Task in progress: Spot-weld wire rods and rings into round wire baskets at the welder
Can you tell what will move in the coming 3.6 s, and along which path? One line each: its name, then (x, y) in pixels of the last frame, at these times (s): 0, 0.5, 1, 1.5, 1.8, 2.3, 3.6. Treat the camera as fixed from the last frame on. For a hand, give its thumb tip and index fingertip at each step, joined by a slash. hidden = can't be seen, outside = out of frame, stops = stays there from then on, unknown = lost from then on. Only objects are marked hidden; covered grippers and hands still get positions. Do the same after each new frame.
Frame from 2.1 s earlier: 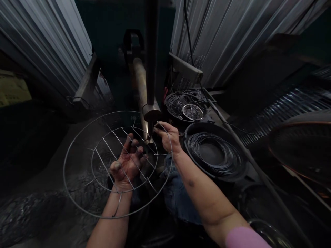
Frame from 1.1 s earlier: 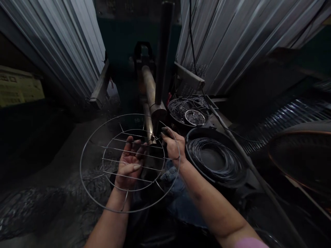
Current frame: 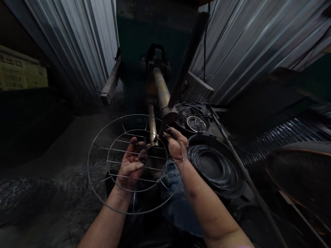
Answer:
round wire basket: (136, 163) (136, 161) (137, 159) (137, 159) (137, 160) (138, 160) (153, 180)
left hand: (142, 164)/(135, 140) (141, 164)/(135, 140) (132, 171)/(130, 151) (140, 166)/(137, 142) (141, 168)/(138, 143) (140, 169)/(136, 142) (154, 185)/(147, 170)
right hand: (164, 133)/(164, 133) (163, 132)/(163, 132) (177, 162)/(177, 155) (174, 156)/(175, 155) (174, 156)/(175, 157) (174, 157)/(175, 158) (213, 177)/(208, 174)

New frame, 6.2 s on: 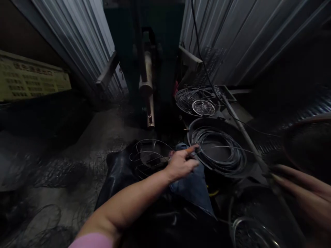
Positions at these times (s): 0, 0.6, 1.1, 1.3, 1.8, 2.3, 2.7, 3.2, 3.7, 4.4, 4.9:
round wire basket: (152, 158) (144, 163) (141, 163) (140, 153) (152, 138) (149, 139) (150, 133) (150, 126) (152, 123) (150, 127) (150, 126)
thin wire ring: hidden (141, 158) (138, 158) (138, 149) (150, 135) (147, 135) (149, 130) (149, 123) (151, 120) (150, 124) (150, 124)
left hand: (197, 164)/(198, 148) (130, 160)/(128, 144) (130, 159)/(127, 136) (131, 154)/(128, 130) (140, 140)/(144, 126) (139, 140)/(142, 128) (141, 136)/(143, 125) (143, 130)/(145, 120) (143, 127)/(145, 117) (144, 134)/(137, 123) (150, 129)/(149, 131)

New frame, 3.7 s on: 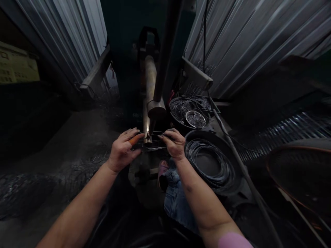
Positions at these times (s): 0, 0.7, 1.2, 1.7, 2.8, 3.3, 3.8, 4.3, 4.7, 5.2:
thin wire ring: (151, 139) (149, 143) (147, 141) (149, 145) (150, 144) (153, 143) hidden hidden hidden hidden
left hand: (140, 146)/(144, 135) (143, 157)/(134, 142) (147, 146)/(145, 147) (142, 147)/(147, 150) (143, 151)/(144, 151) (156, 157)/(149, 145) (157, 159)/(147, 146) (152, 152)/(141, 140) unknown
right hand: (160, 136)/(162, 137) (168, 139)/(170, 135) (170, 144)/(171, 141) (164, 152)/(164, 153) (171, 152)/(171, 149) (174, 159)/(174, 157) (164, 154)/(163, 156) (155, 142)/(154, 141) (170, 155)/(169, 153) (162, 151)/(159, 152)

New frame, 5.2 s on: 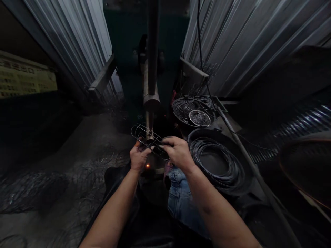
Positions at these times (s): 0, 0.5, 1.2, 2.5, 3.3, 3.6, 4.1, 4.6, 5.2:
left hand: (153, 147)/(144, 138) (152, 144)/(147, 139) (151, 144)/(143, 136) (152, 145)/(148, 139) (147, 144)/(144, 142) (145, 143)/(144, 144) (146, 141)/(145, 142) (146, 140)/(147, 143) (141, 142)/(147, 146)
right hand: (162, 145)/(159, 146) (157, 137)/(154, 136) (171, 153)/(170, 151) (157, 137)/(154, 140) (160, 152)/(160, 152) (161, 144)/(158, 145) (158, 141)/(157, 141) (160, 140)/(159, 138) (163, 145)/(160, 147)

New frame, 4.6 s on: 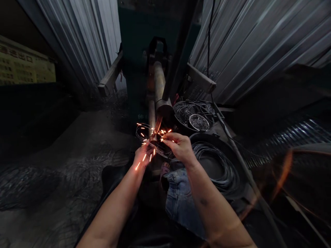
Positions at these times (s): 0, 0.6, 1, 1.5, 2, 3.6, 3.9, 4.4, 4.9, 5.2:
left hand: (149, 141)/(150, 143) (143, 142)/(149, 146) (143, 141)/(150, 145) (144, 144)/(145, 146) (160, 155)/(152, 139) (155, 150)/(146, 137) (155, 149)/(146, 136) (156, 150)/(147, 138) stops
right hand: (166, 141)/(164, 139) (168, 147)/(165, 148) (166, 140)/(163, 142) (171, 143)/(171, 141) (173, 154)/(171, 155) (169, 148)/(165, 149) (170, 145)/(167, 146) (170, 146)/(167, 146) (168, 148)/(166, 149) (166, 146)/(163, 146)

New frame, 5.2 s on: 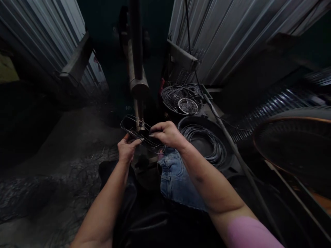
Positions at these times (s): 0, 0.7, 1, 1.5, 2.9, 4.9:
round wire basket: (142, 133) (141, 131) (141, 131) (138, 133) (140, 133) outside
left hand: (142, 139)/(135, 131) (142, 136)/(136, 130) (143, 137)/(138, 132) (135, 136)/(133, 135) (136, 134)/(134, 136) unknown
right hand: (151, 135)/(148, 135) (148, 130)/(147, 131) (147, 130)/(146, 131) (157, 134)/(156, 131) (151, 126)/(150, 122) outside

